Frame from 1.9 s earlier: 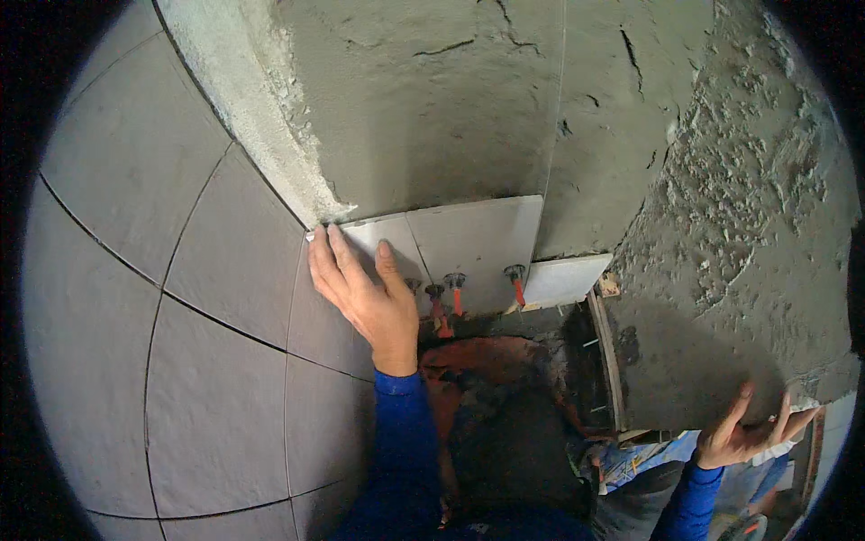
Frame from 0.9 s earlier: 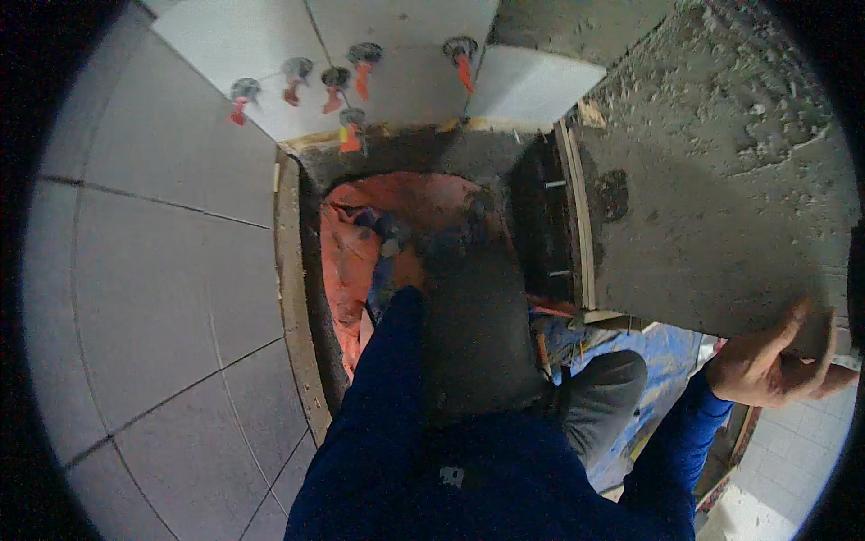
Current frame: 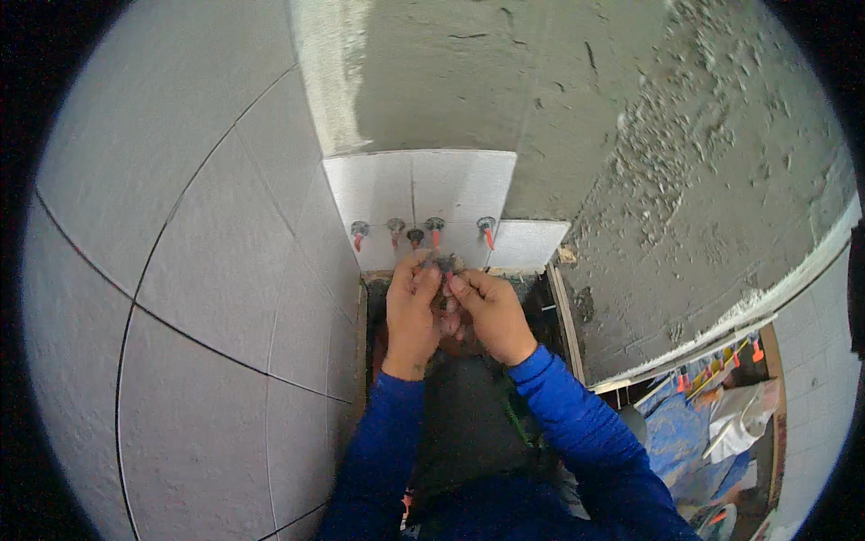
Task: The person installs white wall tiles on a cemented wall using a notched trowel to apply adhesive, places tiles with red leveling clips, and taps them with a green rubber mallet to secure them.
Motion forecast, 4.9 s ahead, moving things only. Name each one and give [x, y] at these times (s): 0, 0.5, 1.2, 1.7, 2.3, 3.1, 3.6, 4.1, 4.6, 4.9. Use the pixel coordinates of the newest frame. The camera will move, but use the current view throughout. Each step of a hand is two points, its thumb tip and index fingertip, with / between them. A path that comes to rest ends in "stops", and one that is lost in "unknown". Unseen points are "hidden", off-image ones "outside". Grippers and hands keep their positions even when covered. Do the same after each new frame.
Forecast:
grey and red tile leveling clip: [443, 268] [433, 233] [414, 189] [410, 190] [408, 178] stops
left hand: [434, 270]/[438, 261] [425, 238]/[444, 233] [392, 165]/[391, 149] [390, 164]/[389, 149] [387, 160]/[386, 150] [401, 171]/[412, 203] [418, 170]/[407, 198] [405, 171]/[409, 190] [394, 174]/[413, 193] [406, 165]/[407, 183]
right hand: [452, 286]/[450, 287] [441, 258]/[439, 266] [417, 200]/[426, 214] [407, 203]/[416, 205] [406, 187]/[416, 189] [409, 184]/[402, 205] [416, 186]/[408, 200] [416, 179]/[412, 191] stops

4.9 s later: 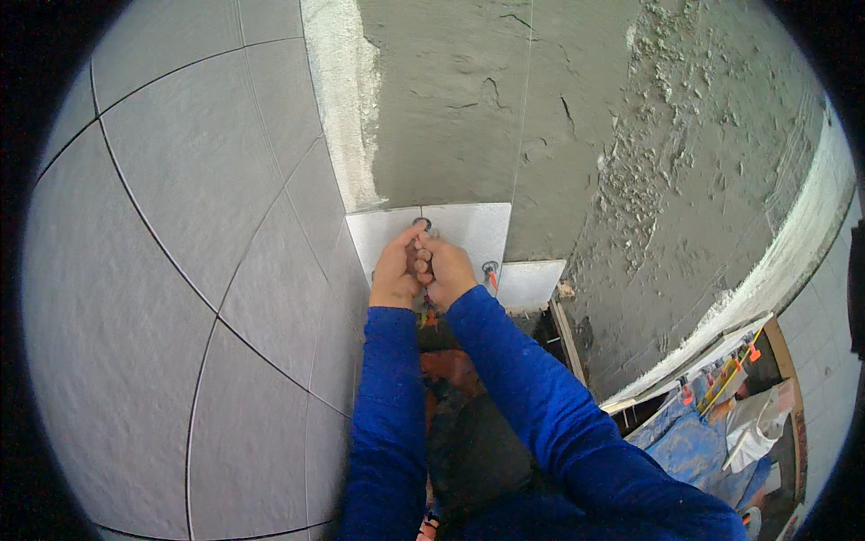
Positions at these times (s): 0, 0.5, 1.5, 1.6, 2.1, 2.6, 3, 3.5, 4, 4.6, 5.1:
left hand: [417, 219]/[419, 235] [409, 226]/[420, 235] [427, 222]/[427, 238] [428, 223]/[429, 240] [427, 222]/[429, 240] [428, 219]/[424, 235] [396, 297]/[413, 307] [393, 275]/[408, 279] [400, 279]/[411, 286] [400, 328]/[404, 328] [450, 321]/[450, 325]
right hand: [425, 231]/[420, 243] [424, 231]/[423, 236] [424, 233]/[419, 246] [425, 233]/[418, 246] [424, 233]/[421, 253] [420, 233]/[419, 251] [441, 344]/[442, 355] [567, 452]/[566, 454] [559, 455]/[561, 454] [537, 382]/[538, 380] [532, 421]/[533, 418]

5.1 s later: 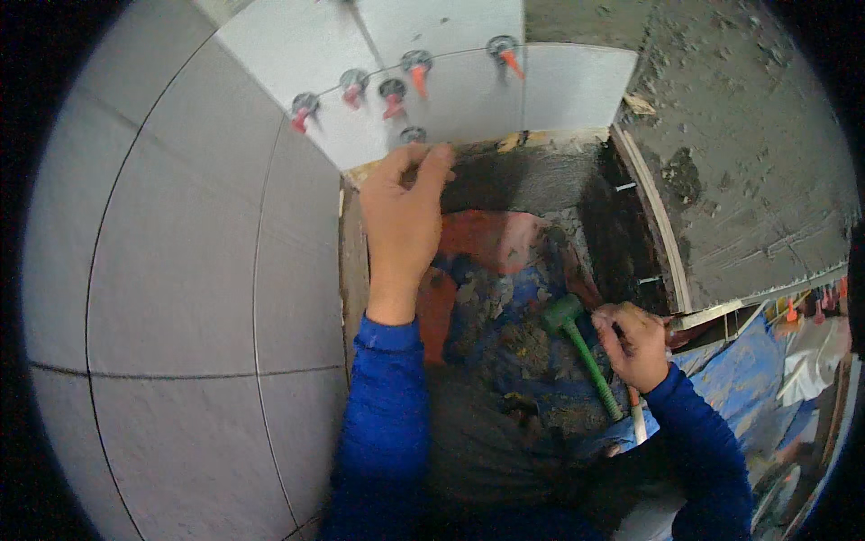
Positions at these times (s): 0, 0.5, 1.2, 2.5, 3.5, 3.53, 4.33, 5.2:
left hand: [439, 150]/[444, 160] [442, 86]/[439, 111] [382, 88]/[374, 103] [289, 63]/[289, 76] [792, 415]/[796, 372] [791, 414]/[795, 371] [801, 340]/[780, 282] [772, 219]/[729, 175]
right hand: [599, 325]/[600, 320] [852, 303]/[850, 296] [803, 274]/[788, 268] [805, 275]/[792, 269] [799, 264]/[800, 257] [799, 264]/[801, 257] [803, 272]/[793, 267] [807, 273]/[792, 266]

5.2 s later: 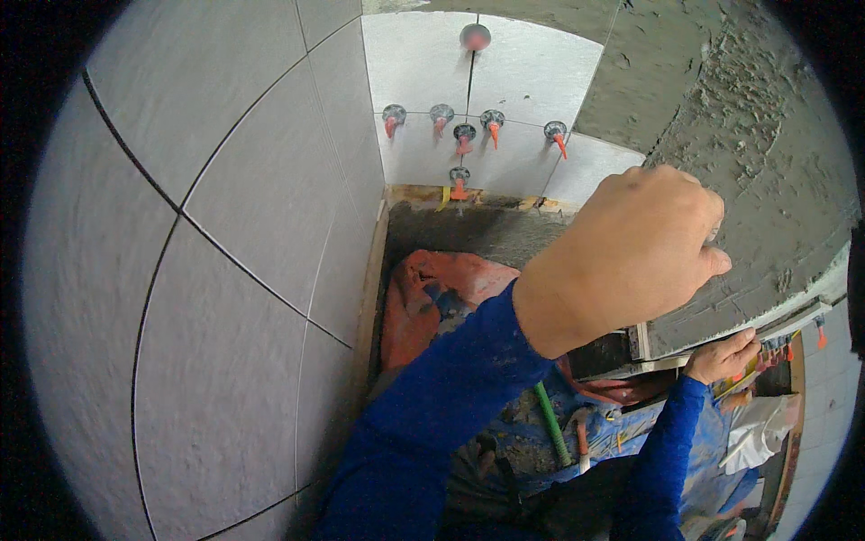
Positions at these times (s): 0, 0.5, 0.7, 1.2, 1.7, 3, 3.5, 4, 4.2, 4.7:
left hand: [713, 263]/[690, 239] [430, 22]/[421, 6] [430, 29]/[425, 9] [427, 25]/[425, 11] [432, 17]/[423, 6] [715, 260]/[696, 222] [693, 287]/[686, 250] [693, 218]/[675, 213] [700, 226]/[674, 219] [685, 186]/[649, 211]

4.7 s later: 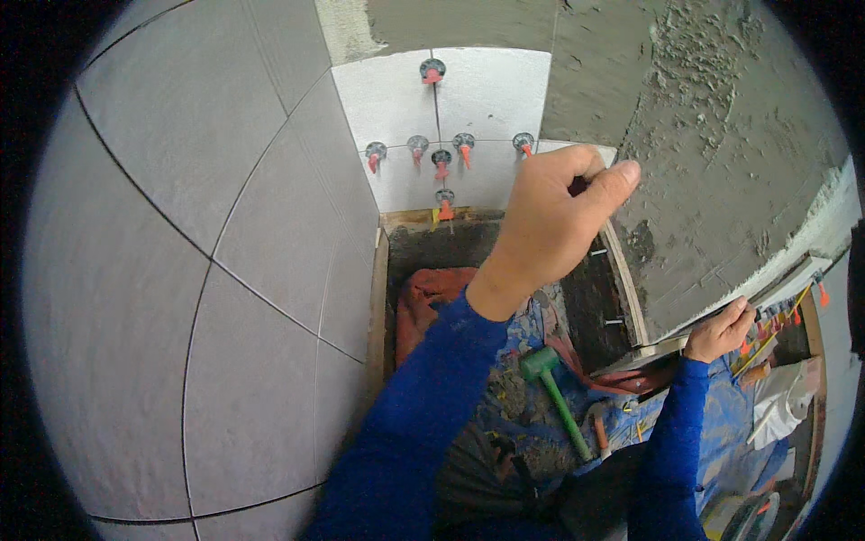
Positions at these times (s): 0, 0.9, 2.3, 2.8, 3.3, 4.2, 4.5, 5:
grey and red tile leveling clip: [432, 73] [432, 73] hidden hidden [432, 74] outside hidden hidden
left hand: [629, 172]/[603, 202] [593, 146]/[596, 166] [421, 78]/[402, 75] [418, 81]/[397, 81] [402, 81]/[403, 97] [410, 27]/[409, 52] [469, 267]/[459, 267] [413, 152]/[392, 168]
right hand: [741, 299]/[733, 303] [733, 288]/[750, 296] [438, 136]/[441, 139] [394, 98]/[384, 111] [401, 94]/[386, 111] [426, 88]/[420, 76] [468, 262]/[459, 263] [436, 227]/[424, 239]

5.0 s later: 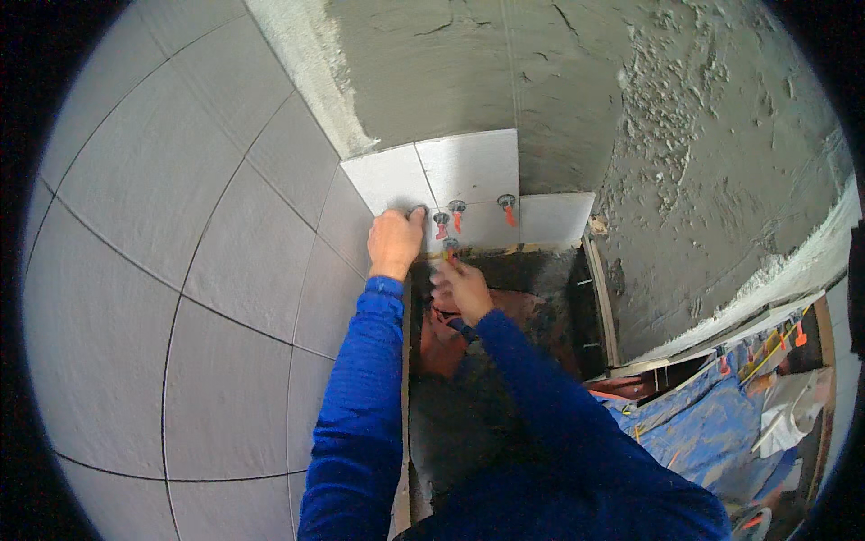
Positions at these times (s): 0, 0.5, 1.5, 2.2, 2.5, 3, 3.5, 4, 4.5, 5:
pale grey and red tile leveling clip: [418, 214] [419, 214] [412, 219] [410, 218] [409, 222] [411, 246] hidden hidden hidden hidden
left hand: [419, 213]/[405, 224] [422, 214]/[406, 220] [406, 219]/[413, 232] [408, 215]/[406, 230] [405, 223]/[404, 229] [399, 229]/[393, 238] [388, 228]/[370, 226] [386, 218]/[378, 222] [380, 220]/[371, 224] [378, 218]/[367, 219]
right hand: [446, 266]/[438, 274] [415, 233]/[403, 227] [413, 231]/[404, 228] [411, 230]/[400, 233] [411, 230]/[404, 239] [413, 256]/[417, 262] [410, 280]/[413, 284] [373, 245]/[365, 247] [366, 252]/[359, 244] [371, 241]/[364, 241]

